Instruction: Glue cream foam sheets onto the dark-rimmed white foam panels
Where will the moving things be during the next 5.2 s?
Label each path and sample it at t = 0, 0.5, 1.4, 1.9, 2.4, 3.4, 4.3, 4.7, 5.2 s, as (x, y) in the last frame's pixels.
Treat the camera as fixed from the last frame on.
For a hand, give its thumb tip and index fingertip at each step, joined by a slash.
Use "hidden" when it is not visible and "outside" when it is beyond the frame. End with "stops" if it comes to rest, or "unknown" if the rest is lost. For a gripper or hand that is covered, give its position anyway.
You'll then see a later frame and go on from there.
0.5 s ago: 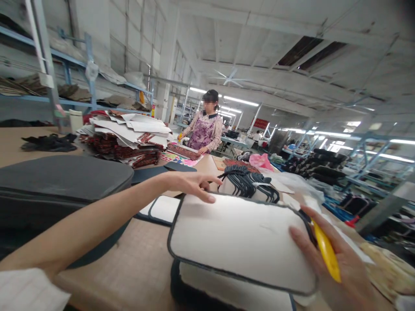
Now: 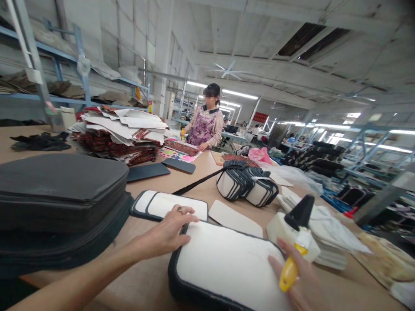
yellow-handled glue brush: (292, 266) (363, 255) (348, 283) (344, 300) (330, 231) (254, 201) (244, 209) (289, 210) (270, 233)
dark-rimmed white foam panel: (230, 266) (224, 248) stops
left hand: (184, 238)/(200, 225) (200, 209)/(206, 210) (213, 213)/(215, 214) (212, 213)/(213, 214) (214, 217)/(212, 217) (213, 216)/(214, 217) (210, 213)/(210, 217) (209, 211)/(221, 217) (186, 265)/(205, 272)
right hand: (273, 256)/(278, 243) (343, 239)/(340, 228) (328, 268)/(328, 281) (319, 283)/(314, 283) (305, 225)/(304, 228) (248, 202)/(249, 206) (240, 213)/(240, 215) (266, 203)/(268, 208) (255, 231)/(255, 236)

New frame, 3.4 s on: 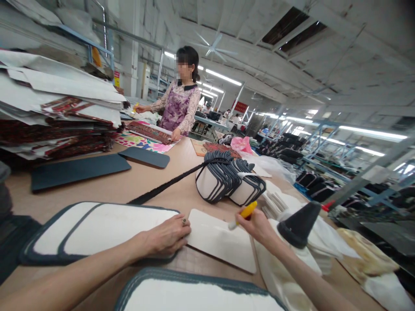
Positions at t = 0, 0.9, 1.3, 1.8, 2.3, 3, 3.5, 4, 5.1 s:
yellow-handled glue brush: (244, 214) (230, 227) (335, 274) outside outside (288, 253) (253, 229) hidden outside
cream foam sheet: (220, 240) (220, 240) (220, 240) (220, 240) (220, 240) (224, 241) (221, 237) outside outside
left hand: (187, 241)/(188, 243) (182, 236)/(182, 243) (165, 295)/outside unknown
right hand: (237, 215)/(237, 220) (225, 232)/(225, 236) (288, 256)/(282, 253) outside outside (272, 246)/(257, 238) (252, 234)/(238, 218) unknown

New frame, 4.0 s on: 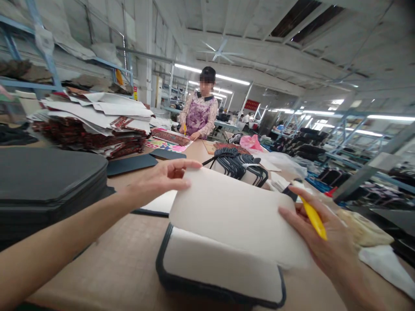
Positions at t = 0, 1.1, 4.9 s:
cream foam sheet: (237, 218) (224, 257) (196, 216)
left hand: (192, 182)/(200, 174) (173, 262)/(188, 227) unknown

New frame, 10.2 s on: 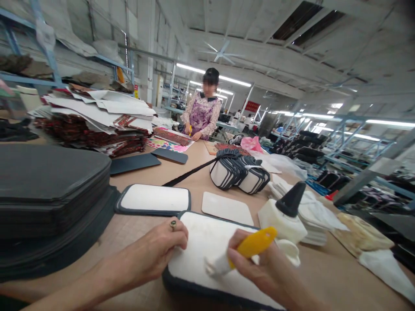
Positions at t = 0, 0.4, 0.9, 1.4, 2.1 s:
yellow-handled glue brush: (243, 251) (295, 208) (239, 210) (291, 174) (311, 263)
cream foam sheet: (227, 209) (227, 209) (225, 205) (238, 164) (238, 259)
left hand: (174, 244)/(180, 257) (198, 198)/(205, 200) (206, 208)/(206, 207) (204, 139)/(207, 139) (181, 258)/(197, 230)
right hand: (228, 254)/(231, 261) (277, 205)/(267, 195) (237, 222)/(233, 212) (269, 176)/(275, 164) (285, 255)/(288, 235)

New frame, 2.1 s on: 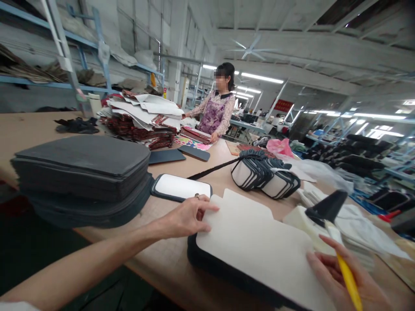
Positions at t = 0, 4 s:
yellow-handled glue brush: (344, 270) (323, 187)
dark-rimmed white foam panel: (183, 188) (205, 180)
cream foam sheet: (259, 249) (238, 208)
left hand: (209, 232)/(222, 214) (226, 163)/(229, 163)
right hand: (312, 254)/(318, 239) (277, 198)/(290, 188)

